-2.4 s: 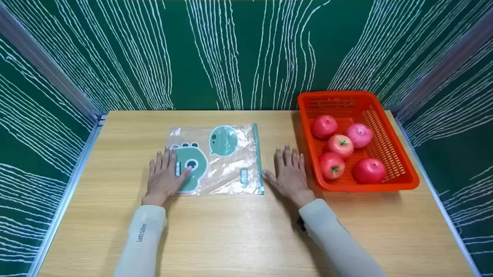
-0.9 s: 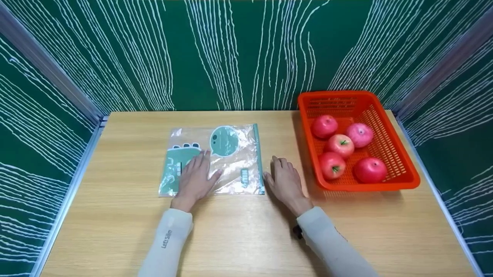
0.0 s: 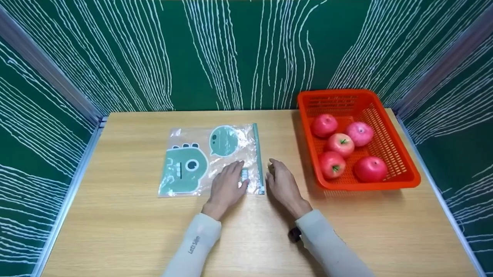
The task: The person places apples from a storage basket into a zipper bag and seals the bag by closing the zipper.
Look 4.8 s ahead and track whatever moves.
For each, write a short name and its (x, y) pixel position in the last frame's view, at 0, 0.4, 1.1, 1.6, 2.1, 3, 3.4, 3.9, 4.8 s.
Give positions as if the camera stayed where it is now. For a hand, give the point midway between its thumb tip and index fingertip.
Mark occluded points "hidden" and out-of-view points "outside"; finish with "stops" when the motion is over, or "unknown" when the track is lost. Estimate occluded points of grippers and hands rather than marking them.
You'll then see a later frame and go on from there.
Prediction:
left hand: (255, 169) (266, 171) (270, 175) (269, 173) (270, 172) (266, 170) (266, 172) (264, 167) (253, 163)

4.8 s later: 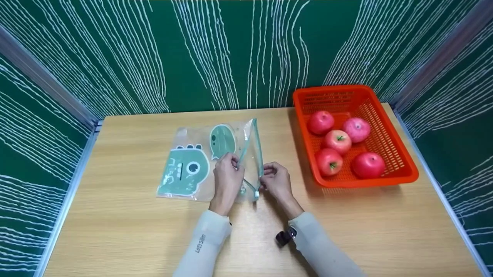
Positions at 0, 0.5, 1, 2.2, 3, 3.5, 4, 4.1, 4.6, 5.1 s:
left hand: (249, 163) (251, 166) (244, 158) stops
right hand: (271, 172) (269, 171) (271, 171) (272, 165) (274, 161) (276, 158) (279, 158) (280, 158) (290, 156) (306, 155)

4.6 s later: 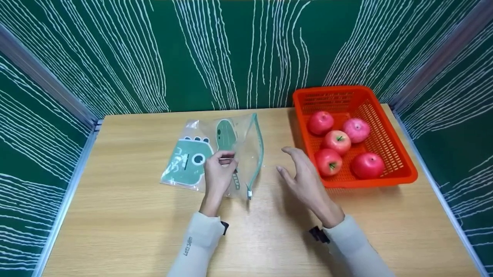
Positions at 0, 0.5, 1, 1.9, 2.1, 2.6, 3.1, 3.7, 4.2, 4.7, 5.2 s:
right hand: (290, 156) (306, 155) (323, 154) (336, 156) (336, 158) (335, 160) (333, 158) (331, 158) (332, 159) (332, 157) (335, 154)

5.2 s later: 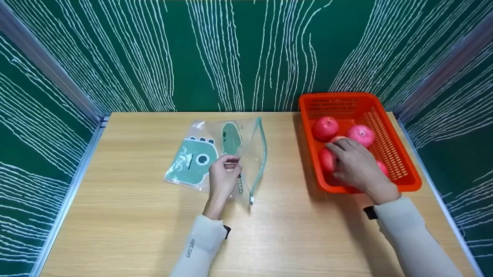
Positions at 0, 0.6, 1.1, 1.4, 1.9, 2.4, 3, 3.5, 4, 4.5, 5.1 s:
red apple with green stem: (332, 159) (332, 154) (327, 151) (318, 153) (304, 157) (292, 163) (279, 167) (270, 166) (262, 166) (257, 168) (251, 166)
right hand: (339, 160) (340, 153) (335, 151) (327, 153) (311, 159) (298, 165) (285, 169) (276, 167) (268, 167) (263, 168) (255, 167)

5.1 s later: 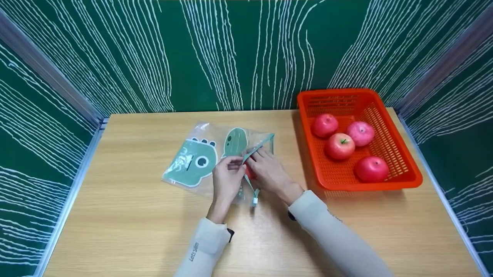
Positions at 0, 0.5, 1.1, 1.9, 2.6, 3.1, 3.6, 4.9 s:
red apple with green stem: (250, 165) (243, 163) (239, 161) stops
right hand: (254, 166) (252, 163) (251, 162) (258, 160) (281, 161) (298, 160) (323, 153) (351, 143)

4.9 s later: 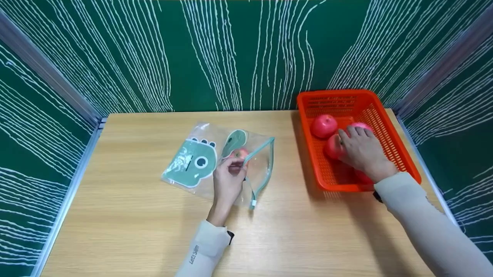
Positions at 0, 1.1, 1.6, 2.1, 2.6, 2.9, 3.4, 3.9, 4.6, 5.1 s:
red-yellow apple with green stem: (339, 147) (339, 147) (338, 147) (338, 147) (337, 147) (339, 144) (335, 134) (323, 133) (302, 147) (289, 159)
right hand: (351, 144) (353, 140) (350, 144) (348, 146) (346, 147) (347, 145) (345, 132) (334, 134) (312, 149) (298, 160)

